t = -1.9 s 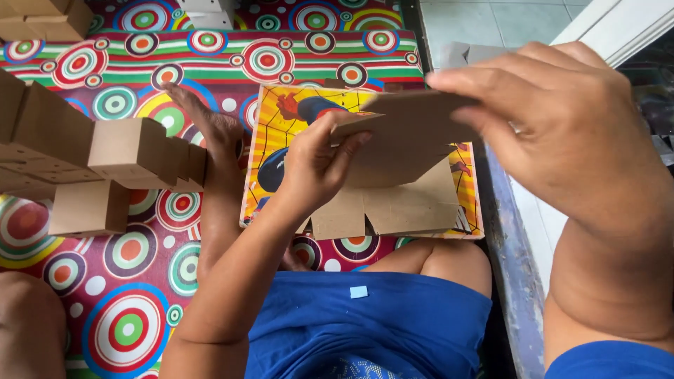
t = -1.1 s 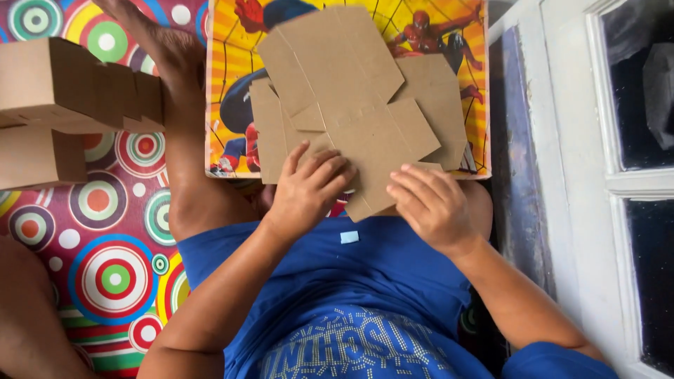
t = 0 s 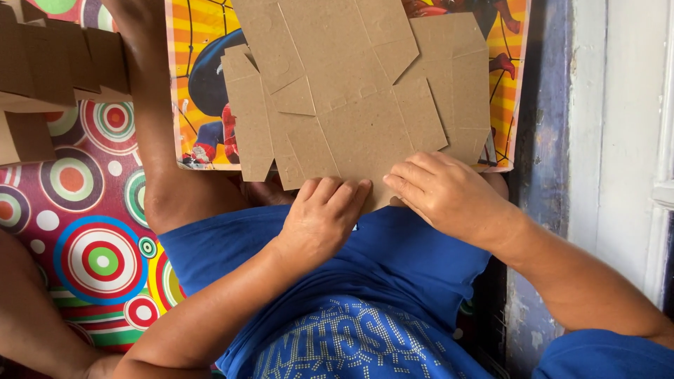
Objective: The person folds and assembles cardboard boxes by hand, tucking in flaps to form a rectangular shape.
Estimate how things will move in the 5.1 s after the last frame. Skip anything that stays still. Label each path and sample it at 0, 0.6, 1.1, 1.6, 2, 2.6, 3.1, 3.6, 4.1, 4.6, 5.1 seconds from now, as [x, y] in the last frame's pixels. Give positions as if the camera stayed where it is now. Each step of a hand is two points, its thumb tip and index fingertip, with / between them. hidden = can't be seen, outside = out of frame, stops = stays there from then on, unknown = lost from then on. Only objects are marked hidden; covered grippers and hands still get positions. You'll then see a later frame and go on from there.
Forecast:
flat brown cardboard box blank: [351, 101] [353, 106] [347, 100] [350, 96] [354, 109] [368, 155] [366, 145] [362, 132] [390, 96] [447, 129] [401, 208]
left hand: [364, 196]/[363, 188] [356, 195]/[349, 176] [353, 187]/[351, 172] [349, 197]/[345, 199] [349, 211]/[349, 205] [363, 280]/[360, 272] [345, 196]/[350, 191] [329, 165]/[350, 172] [344, 150]/[330, 118] [352, 210]/[361, 208] [385, 290]/[389, 284]
right hand: [393, 185]/[388, 180] [391, 179]/[395, 164] [388, 180]/[385, 156] [398, 183]/[396, 178] [414, 212]/[403, 171] [414, 199]/[396, 190] [415, 196]/[396, 186] [425, 184]/[418, 168] [436, 96]/[436, 64] [553, 129]/[520, 48] [382, 267]/[414, 197]

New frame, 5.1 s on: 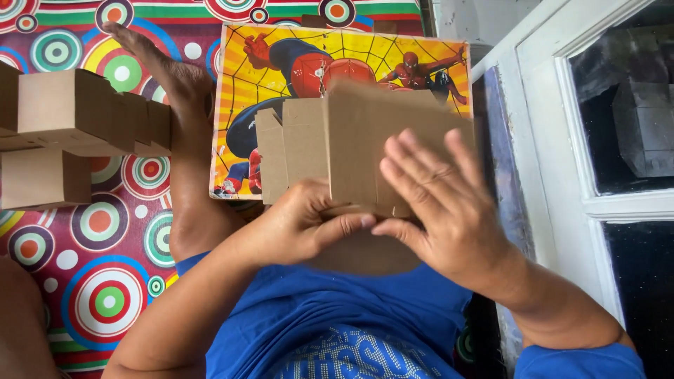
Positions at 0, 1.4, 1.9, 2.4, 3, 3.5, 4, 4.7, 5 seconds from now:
flat brown cardboard box blank: [377, 174] [372, 272] [372, 276] [369, 271] [368, 265] [364, 214] [371, 190] [388, 164] [378, 158]
left hand: [368, 222]/[373, 230] [360, 256]/[383, 252] [385, 253]/[377, 242] [373, 242]/[370, 236] [366, 241]/[360, 234] [269, 192]/[330, 186] [337, 232]/[339, 241] [313, 221]/[318, 213] [328, 217]/[334, 215]
right hand: [368, 229]/[383, 162] [392, 277]/[391, 246] [393, 268]/[397, 263] [393, 261]/[387, 244] [404, 264]/[409, 255] [441, 243]/[422, 229] [387, 323]/[376, 230] [455, 155]/[466, 131] [391, 248]/[376, 205]

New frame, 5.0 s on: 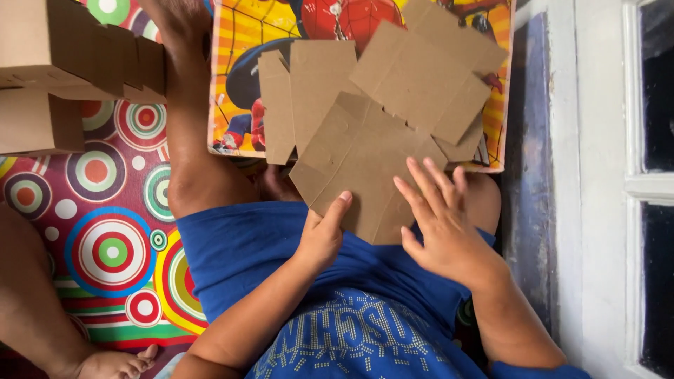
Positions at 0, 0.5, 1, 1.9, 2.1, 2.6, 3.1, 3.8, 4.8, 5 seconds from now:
flat brown cardboard box blank: [398, 124] [387, 103] [385, 121] [391, 126] [392, 122] [462, 83] [468, 119] [361, 247] [376, 236] [371, 237]
left hand: [338, 189]/[344, 186] [339, 188]/[348, 179] [293, 162]/[290, 182] [356, 140]/[361, 156] [357, 141]/[362, 162] [367, 125]/[386, 97] [392, 201]/[363, 212] [356, 268]/[356, 276] [373, 236]/[368, 225] [372, 236]/[365, 227]
right hand: [404, 226]/[393, 179] [414, 175]/[390, 159] [419, 166]/[393, 158] [402, 173]/[395, 162] [400, 161]/[403, 161] [517, 96]/[501, 70] [527, 157]/[569, 77] [373, 280]/[361, 231] [400, 258]/[407, 265] [401, 264]/[390, 250]

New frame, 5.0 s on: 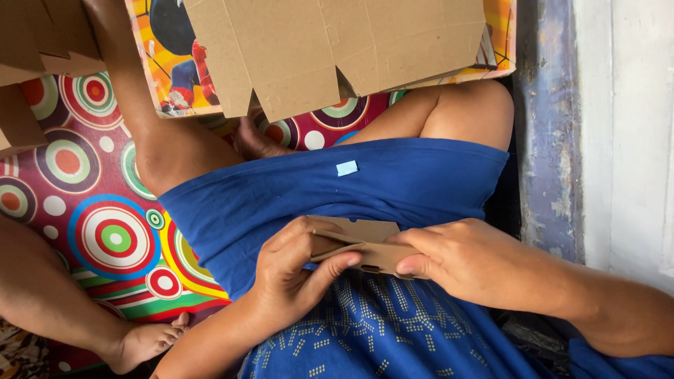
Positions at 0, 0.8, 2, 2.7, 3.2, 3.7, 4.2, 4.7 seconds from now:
flat brown cardboard box blank: [360, 245] [360, 246] [343, 236] [349, 280] [370, 146] [342, 51] [347, 53] [348, 61]
left hand: [356, 260]/[347, 247] [360, 261]/[343, 256] [328, 264]/[303, 260] outside/[270, 370] [141, 82]/[216, 60] [288, 199]/[317, 149] [333, 178]/[327, 151] [328, 163]/[323, 162]
right hand: [402, 265]/[389, 244] [389, 258]/[380, 231] [402, 243]/[419, 231] [430, 248]/[377, 174] [446, 290]/[435, 313] [368, 152]/[357, 156] [370, 168]/[363, 157] [370, 166]/[365, 157]

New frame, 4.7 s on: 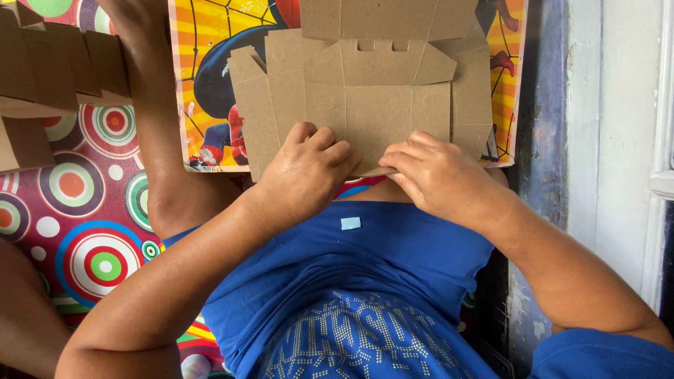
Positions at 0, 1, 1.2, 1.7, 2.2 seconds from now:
flat brown cardboard box blank: [379, 80] [381, 49] [375, 53] [372, 62] [376, 47]
left hand: [350, 165]/[345, 164] [355, 141]/[351, 132] [367, 139]/[365, 111] [364, 144]/[352, 102] [341, 118]/[327, 97]
right hand: [387, 172]/[383, 164] [401, 141]/[406, 130] [400, 138]/[409, 122] [392, 142]/[404, 110] [414, 126]/[432, 120]

